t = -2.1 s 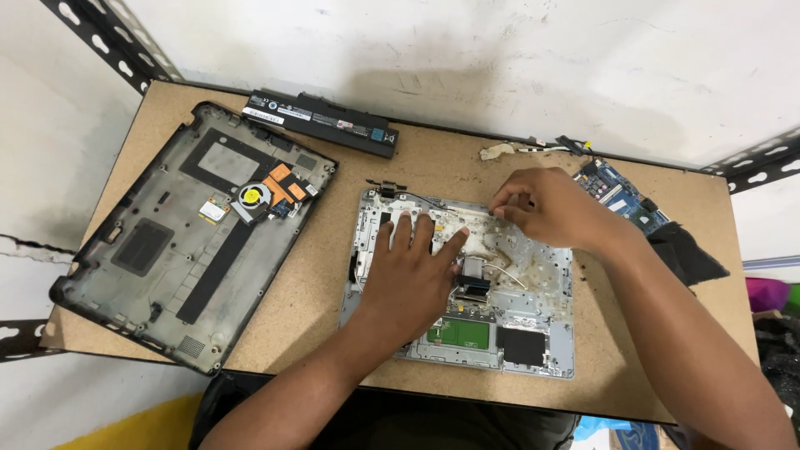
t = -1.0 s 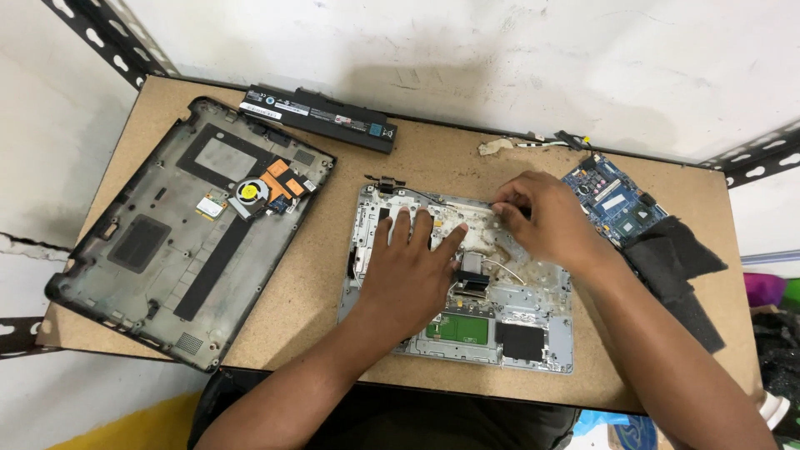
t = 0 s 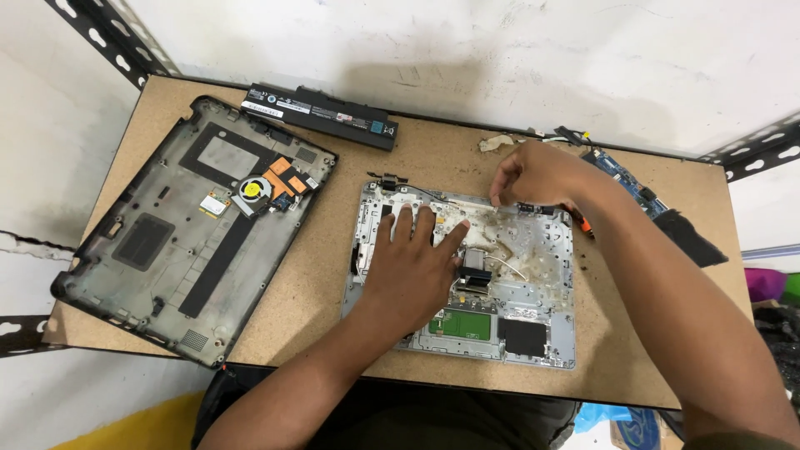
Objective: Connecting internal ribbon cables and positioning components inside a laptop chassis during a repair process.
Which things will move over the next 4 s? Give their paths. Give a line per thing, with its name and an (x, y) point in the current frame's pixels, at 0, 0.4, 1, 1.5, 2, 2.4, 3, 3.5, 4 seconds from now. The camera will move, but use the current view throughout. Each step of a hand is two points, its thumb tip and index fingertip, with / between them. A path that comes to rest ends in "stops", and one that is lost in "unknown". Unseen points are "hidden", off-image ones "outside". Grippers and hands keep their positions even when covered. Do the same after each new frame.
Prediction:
left hand: (457, 257)/(460, 227) (456, 256)/(461, 227) (457, 257)/(459, 227) (456, 257)/(461, 228) (453, 262)/(460, 223) (455, 261)/(460, 219) (451, 260)/(456, 225) (395, 246)/(396, 212) (403, 241)/(398, 214)
right hand: (499, 205)/(494, 204) (495, 197)/(499, 182) (501, 203)/(495, 204) (501, 200)/(491, 207) (571, 189)/(571, 191) (569, 203)/(569, 203) (559, 194)/(569, 182) (545, 234)/(543, 224) (550, 259)/(557, 236)

